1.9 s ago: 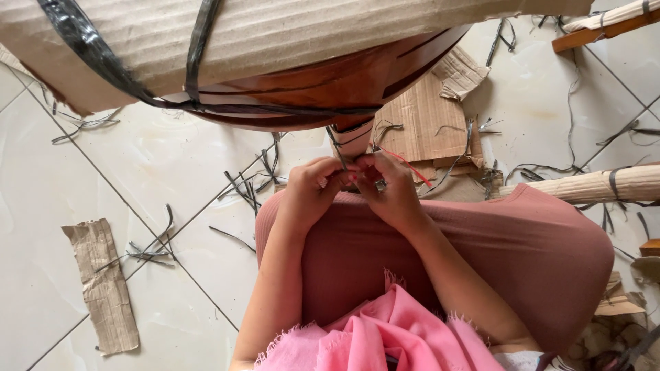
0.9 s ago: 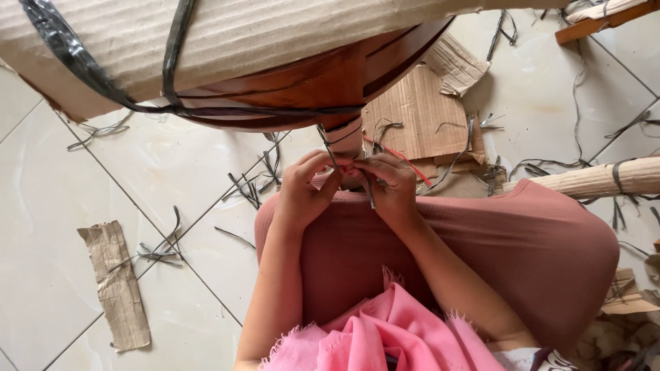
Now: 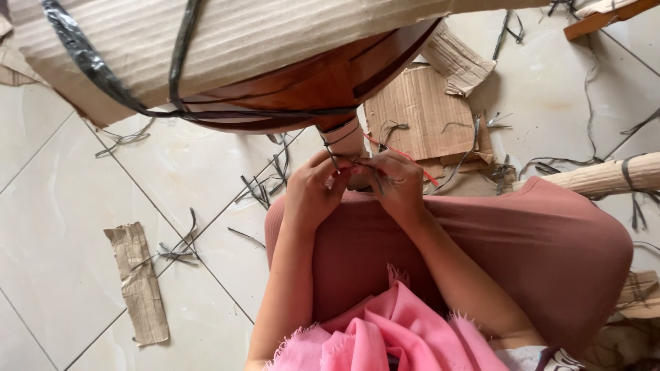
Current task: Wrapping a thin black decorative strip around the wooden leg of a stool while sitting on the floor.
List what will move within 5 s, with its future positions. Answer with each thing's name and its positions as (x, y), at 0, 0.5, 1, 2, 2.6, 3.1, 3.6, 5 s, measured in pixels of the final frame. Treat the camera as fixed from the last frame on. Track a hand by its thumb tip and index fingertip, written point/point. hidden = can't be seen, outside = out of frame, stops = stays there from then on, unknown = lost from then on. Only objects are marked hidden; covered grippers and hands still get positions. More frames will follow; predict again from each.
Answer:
right hand: (355, 164)/(359, 163) (362, 167)/(369, 164) (357, 172)/(362, 167) (357, 170)/(365, 170) (356, 170)/(363, 169) (355, 171)/(365, 169) (351, 170)/(368, 170) (354, 180)/(361, 180)

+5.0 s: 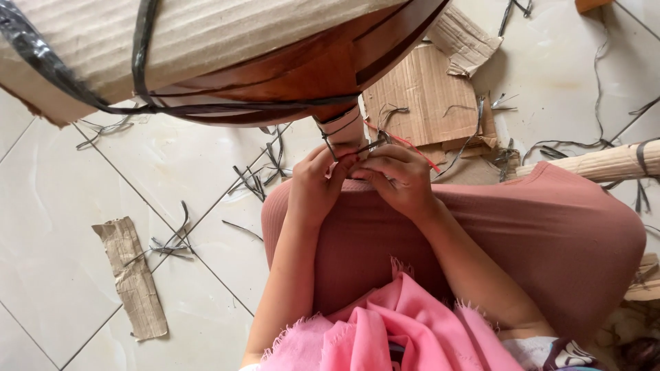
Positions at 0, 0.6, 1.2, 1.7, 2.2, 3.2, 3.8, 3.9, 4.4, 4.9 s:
left hand: (354, 156)/(357, 154) (361, 167)/(359, 166) (349, 153)/(344, 163) (360, 167)/(354, 162) (344, 166)/(339, 157) (351, 169)/(332, 148) (334, 157)/(322, 143) (329, 154)/(316, 139) (326, 150)/(323, 134) (364, 146)/(341, 131)
right hand: (353, 168)/(360, 167) (353, 158)/(357, 152) (368, 158)/(357, 163) (363, 158)/(355, 157) (354, 157)/(351, 158) (348, 164)/(349, 163) (374, 140)/(370, 147) (374, 142)/(371, 145) (368, 165)/(363, 159) (358, 176)/(357, 170)

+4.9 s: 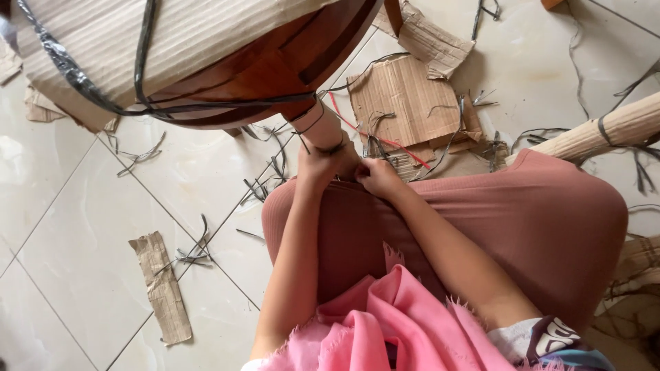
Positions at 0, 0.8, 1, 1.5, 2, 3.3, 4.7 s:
thin black plastic strip: (324, 148) (333, 139) stops
thin red plastic string: (382, 140) (382, 140) (382, 140) (391, 139) (412, 77) (364, 130) (351, 160)
left hand: (352, 146)/(332, 136) (339, 139)/(333, 130) (346, 136)/(342, 126) (349, 129)/(352, 127) (335, 147)/(341, 118) (323, 133)/(325, 134) (358, 165)/(365, 159)
right hand: (358, 180)/(358, 174) (366, 176)/(365, 174) (394, 168)/(394, 166) (408, 151)/(409, 150) (447, 81)/(451, 85) (372, 133)/(370, 130) (366, 170)/(366, 172)

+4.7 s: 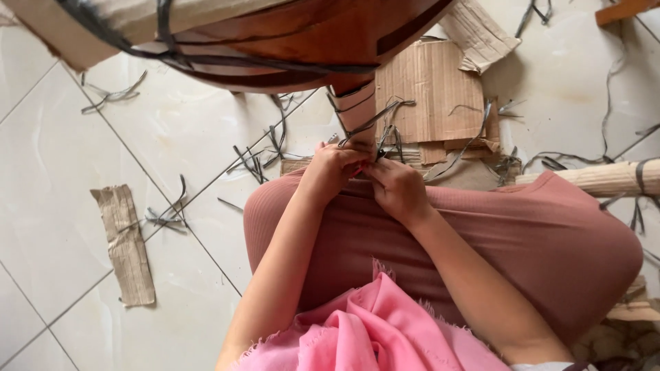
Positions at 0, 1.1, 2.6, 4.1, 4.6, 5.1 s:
thin red plastic string: (364, 165) (361, 164) (389, 153) (372, 169) (363, 173) (368, 168)
left hand: (362, 166)/(371, 161) (370, 177)/(371, 180) (356, 162)/(360, 173) (367, 186)/(377, 181) (358, 186)/(361, 178) (362, 180)/(365, 174)
right hand: (370, 173)/(370, 175) (369, 165)/(363, 164) (396, 153)/(388, 155) (378, 168)/(370, 162) (370, 163)/(371, 161) (358, 170)/(359, 165)

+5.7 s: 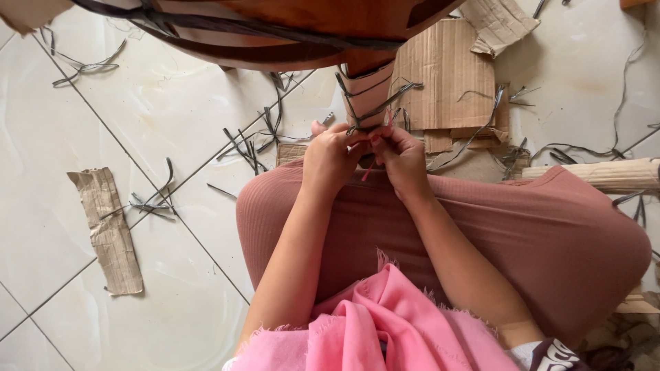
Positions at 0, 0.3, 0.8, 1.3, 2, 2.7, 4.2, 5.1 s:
left hand: (366, 147)/(368, 140) (367, 147)/(370, 142) (367, 147)/(369, 140) (366, 149)/(368, 142) (361, 156)/(366, 147) (361, 158)/(367, 149) (360, 160)/(360, 155) (368, 148)/(377, 143)
right hand: (371, 138)/(370, 137) (373, 134)/(371, 133) (372, 135)/(371, 134) (370, 135)/(370, 137) (366, 136)/(369, 136) (368, 137)/(370, 138) (409, 122)/(394, 149) (364, 156)/(374, 165)

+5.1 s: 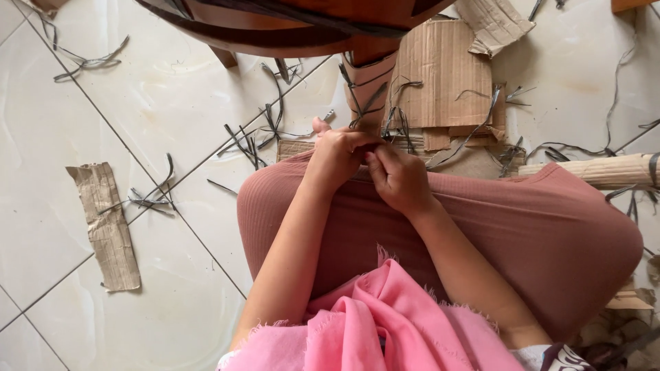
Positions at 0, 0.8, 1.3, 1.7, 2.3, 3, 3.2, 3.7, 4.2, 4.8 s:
thin red plastic string: (366, 147) (367, 135) (366, 144) (355, 130) (373, 126) (378, 137) (378, 137) (378, 140) (384, 139) (378, 136)
left hand: (369, 148)/(378, 143) (360, 139)/(356, 134) (372, 156)/(368, 154) (352, 134)/(357, 143) (354, 121)/(358, 137) (384, 137)/(379, 131) (380, 138)/(375, 130) (375, 137)/(375, 135) (379, 141)/(377, 135) (371, 147)/(379, 139)
right hand: (365, 155)/(375, 165) (371, 143)/(365, 144) (370, 149)/(366, 147) (366, 153)/(363, 145) (395, 125)/(392, 124) (376, 146)/(385, 136) (370, 147)/(380, 143) (377, 148)/(378, 151) (388, 139)/(394, 136) (378, 138)/(386, 132)

